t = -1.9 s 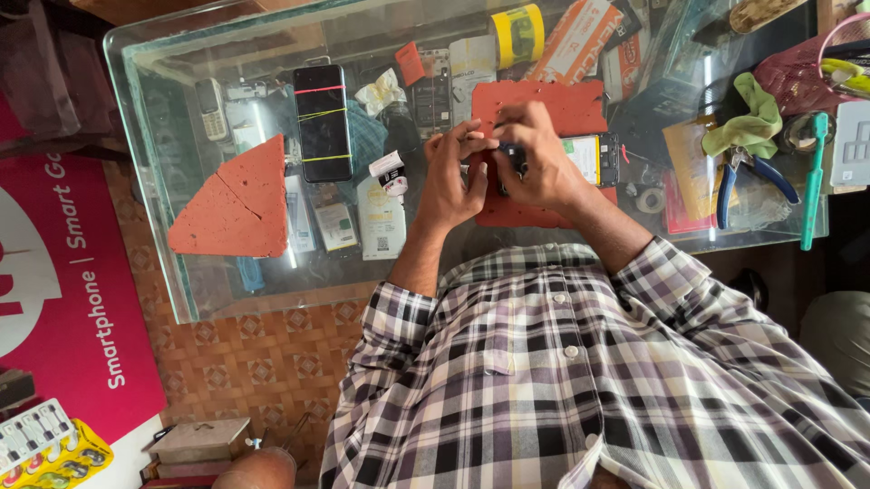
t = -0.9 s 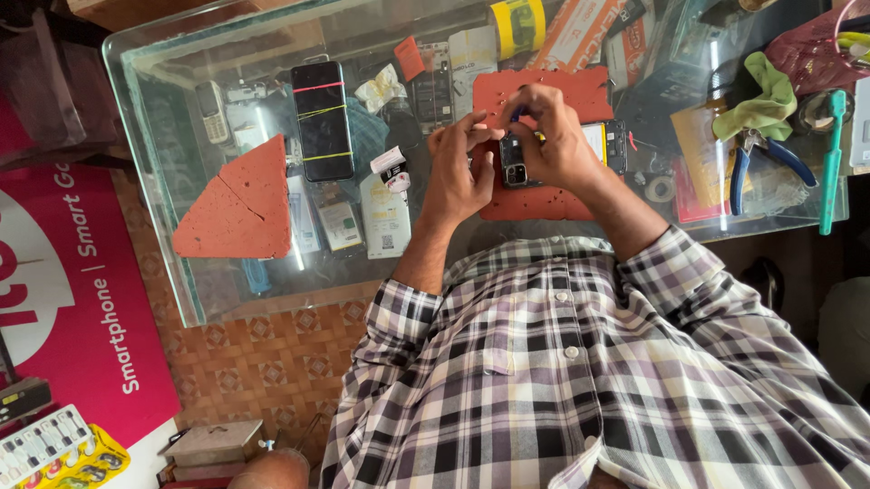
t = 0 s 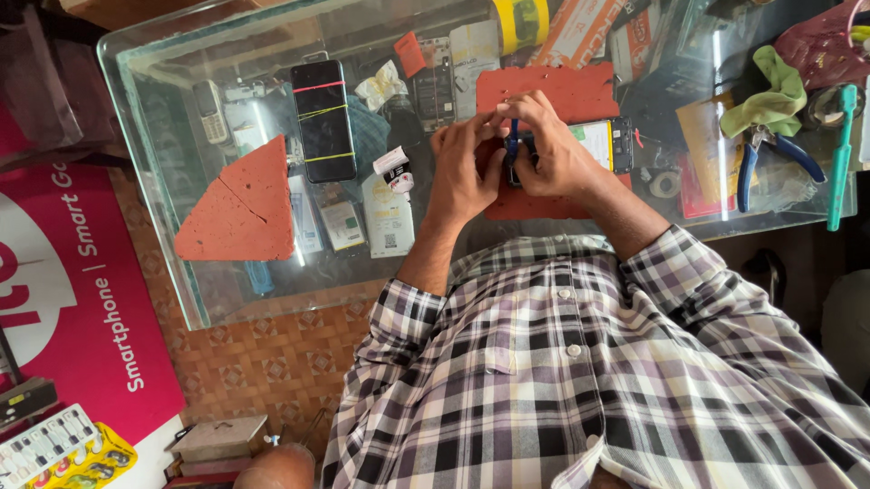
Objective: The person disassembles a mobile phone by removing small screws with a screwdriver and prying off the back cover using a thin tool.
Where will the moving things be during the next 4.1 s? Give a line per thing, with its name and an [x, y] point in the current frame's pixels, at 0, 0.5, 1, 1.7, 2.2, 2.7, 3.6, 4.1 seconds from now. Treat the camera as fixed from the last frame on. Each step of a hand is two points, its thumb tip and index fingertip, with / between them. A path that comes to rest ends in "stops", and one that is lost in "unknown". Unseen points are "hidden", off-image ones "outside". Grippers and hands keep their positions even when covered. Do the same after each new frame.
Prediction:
blue precision screwdriver: [514, 139] [546, 115] [515, 136] [530, 121] [556, 102] [586, 88] [588, 88] [576, 88]
left hand: [500, 152]/[492, 115] [497, 146]/[495, 115] [491, 146]/[486, 109] [496, 147]/[489, 112] [494, 147]/[489, 114] [447, 130]/[454, 116] [519, 155]/[513, 151] [503, 118]/[522, 92]
right hand: [532, 147]/[502, 105] [568, 125]/[548, 71] [523, 146]/[526, 135] [524, 127]/[534, 115] [546, 106]/[554, 102] [576, 95]/[571, 91] [581, 87]/[601, 67] [564, 102]/[621, 65]

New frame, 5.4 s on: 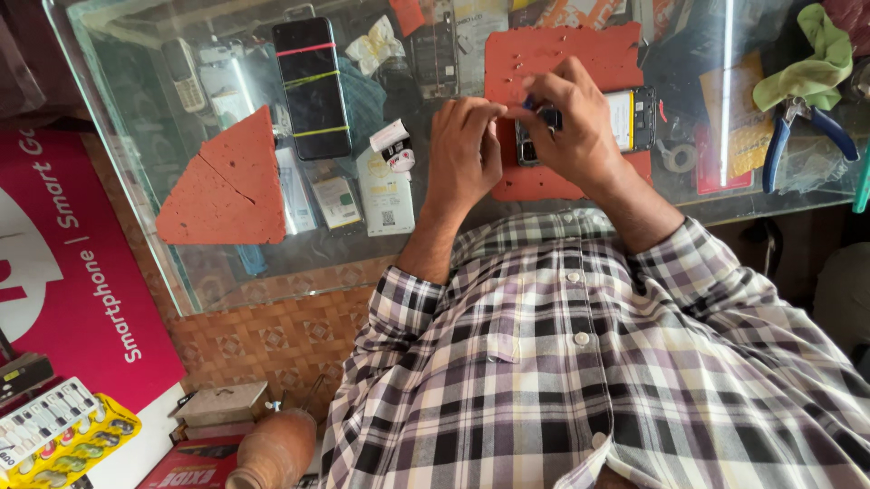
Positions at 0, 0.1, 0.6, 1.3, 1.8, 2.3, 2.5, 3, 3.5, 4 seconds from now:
blue precision screwdriver: [529, 103] [527, 116] [533, 96] [528, 118] [564, 87] [599, 63] [596, 56] [547, 77] [559, 76] [576, 95]
left hand: [489, 126]/[499, 111] [500, 127]/[502, 119] [515, 133]/[513, 114] [513, 133]/[513, 117] [522, 126]/[515, 121] [494, 105]/[504, 94] [506, 85]/[507, 80] [488, 117]/[495, 82] [488, 124]/[506, 79] [508, 157]/[503, 106]
right hand: [517, 106]/[530, 73] [524, 115]/[522, 94] [522, 103]/[533, 65] [536, 119]/[531, 87] [553, 101]/[591, 47] [577, 79]/[641, 19] [580, 73]/[657, 18] [563, 86]/[541, 55] [571, 87]/[548, 63] [564, 103]/[594, 77]

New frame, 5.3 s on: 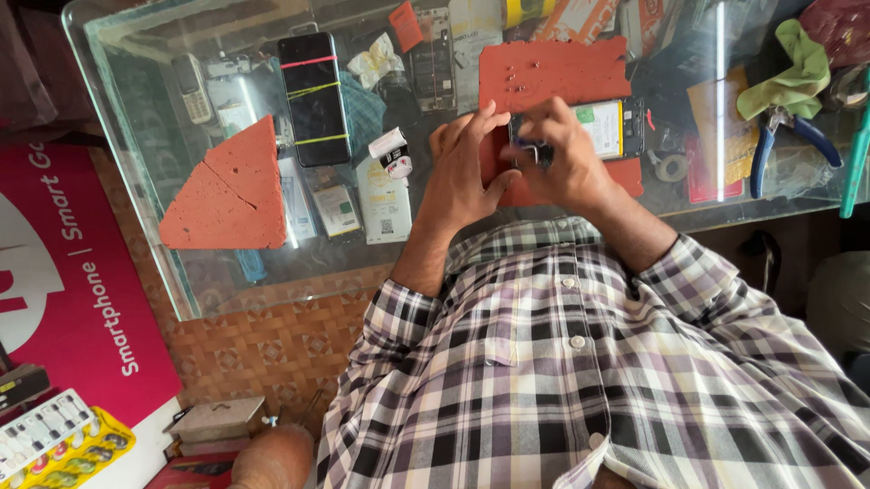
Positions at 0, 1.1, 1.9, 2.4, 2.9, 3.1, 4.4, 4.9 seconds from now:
blue precision screwdriver: [531, 147] [527, 128] [526, 106] [582, 42] [609, 38] [579, 97] [572, 144] [545, 164]
right hand: [510, 149]/[523, 123] [528, 143]/[530, 107] [539, 125]/[537, 71] [573, 46]/[589, 21] [592, 45]/[615, 29] [565, 109]/[595, 69] [546, 158]/[589, 130] [535, 177]/[543, 169]

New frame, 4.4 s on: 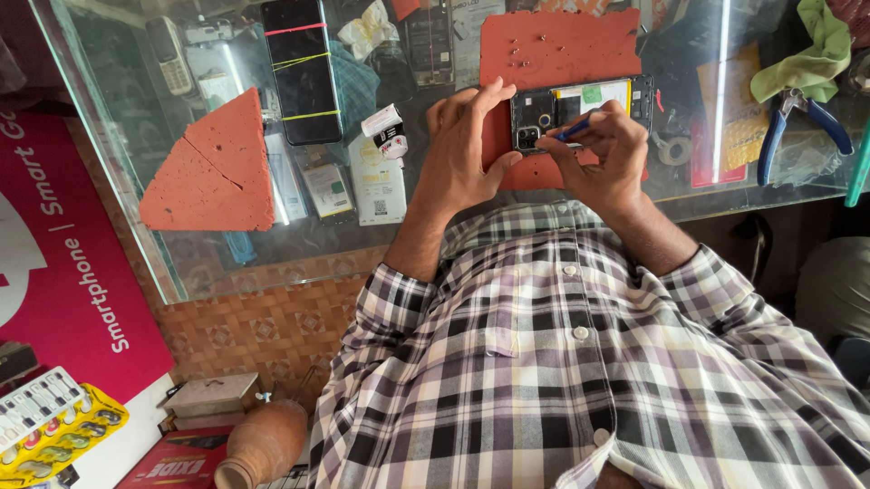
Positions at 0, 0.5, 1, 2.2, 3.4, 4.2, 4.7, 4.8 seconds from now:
blue precision screwdriver: [575, 128] [547, 149] [552, 136] [548, 136] [540, 144] [530, 140] [573, 44] [585, 39]
left hand: [527, 155]/[497, 83] [527, 158]/[496, 86] [528, 153]/[496, 81] [527, 154]/[494, 80] [521, 157]/[498, 83] [508, 139]/[500, 87] [466, 139]/[467, 152] [464, 134]/[465, 147]
right hand: [547, 142]/[595, 113] [536, 162]/[546, 155] [534, 134]/[558, 113] [537, 139]/[568, 110] [542, 154]/[552, 145] [537, 135]/[560, 125] [572, 50]/[572, 42] [580, 51]/[587, 39]

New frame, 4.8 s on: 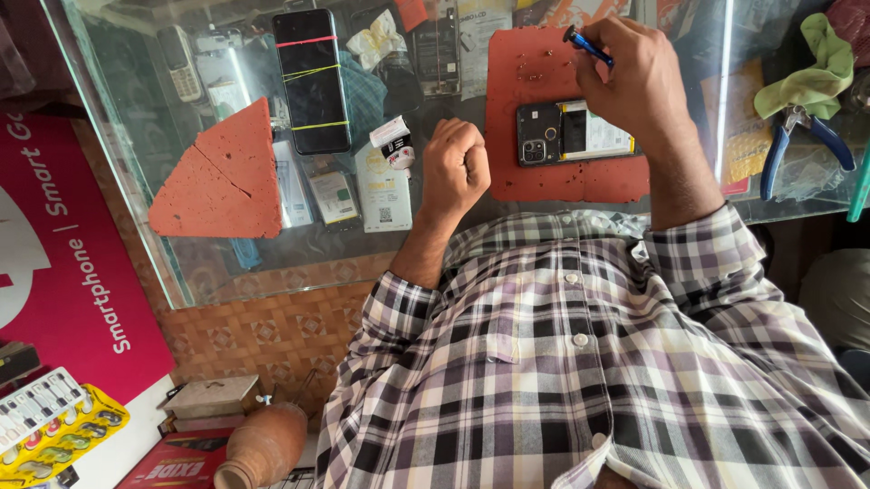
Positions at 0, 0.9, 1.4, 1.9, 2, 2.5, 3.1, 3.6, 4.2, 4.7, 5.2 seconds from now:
blue precision screwdriver: [590, 49] [556, 64] [557, 55] [523, 120] [523, 121] [595, 120] [547, 138] [532, 155] [535, 153] [532, 153] [536, 139]
left hand: [470, 141]/[471, 153] [471, 123]/[471, 103] [486, 129]/[495, 123] [492, 123]/[492, 141] [499, 131]/[498, 145] [509, 142]/[504, 102] [501, 132]/[509, 104] [492, 130]/[510, 103] [479, 143]/[511, 105] [486, 136]/[512, 103] [487, 132]/[511, 101]
right hand: [585, 60]/[592, 48] [558, 71]/[551, 58] [548, 60]/[568, 58] [498, 127]/[514, 122] [505, 126]/[515, 120] [577, 128]/[614, 84] [538, 153]/[571, 130] [515, 169]/[511, 164] [533, 167]/[539, 153] [538, 154]/[535, 135] [519, 150]/[538, 103]

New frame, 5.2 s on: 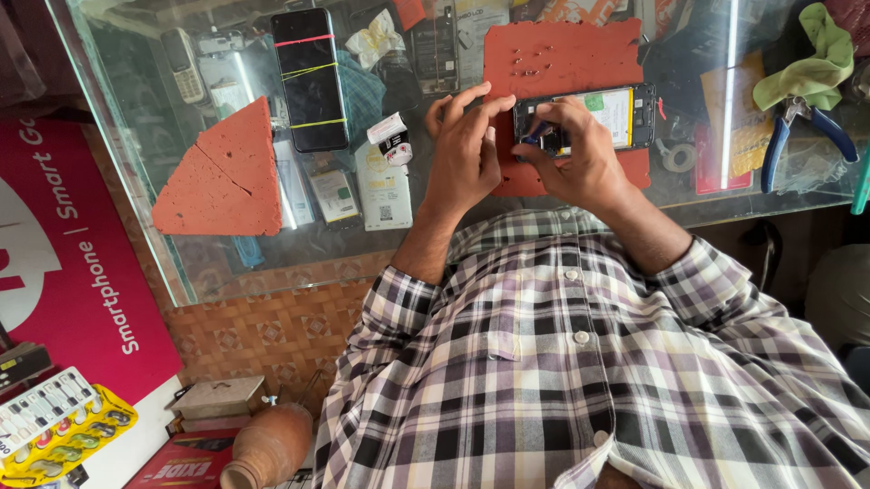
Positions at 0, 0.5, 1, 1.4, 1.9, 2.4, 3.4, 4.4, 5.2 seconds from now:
blue precision screwdriver: [534, 137] [551, 128] [600, 39] [611, 9] [667, 51] [641, 56] [617, 82] [629, 81] [631, 79]
opened black smartphone with exposed battery: [586, 121] [586, 121] [575, 129] [562, 136] [552, 123] [558, 120] [550, 140] stops
left hand: [486, 130]/[510, 99] [503, 137]/[507, 122] [544, 176]/[522, 97] [526, 177]/[512, 105] [538, 143]/[532, 102] [568, 92]/[564, 89] [567, 95]/[570, 60] [549, 77]/[558, 58] [505, 64]/[530, 51]
right hand: [518, 148]/[536, 100] [549, 141]/[570, 100] [577, 53]/[598, 19] [592, 25]/[601, 5] [646, 72]/[727, 17] [623, 73]/[678, 38] [605, 93]/[641, 67] [605, 90]/[654, 63] [609, 91]/[661, 57]

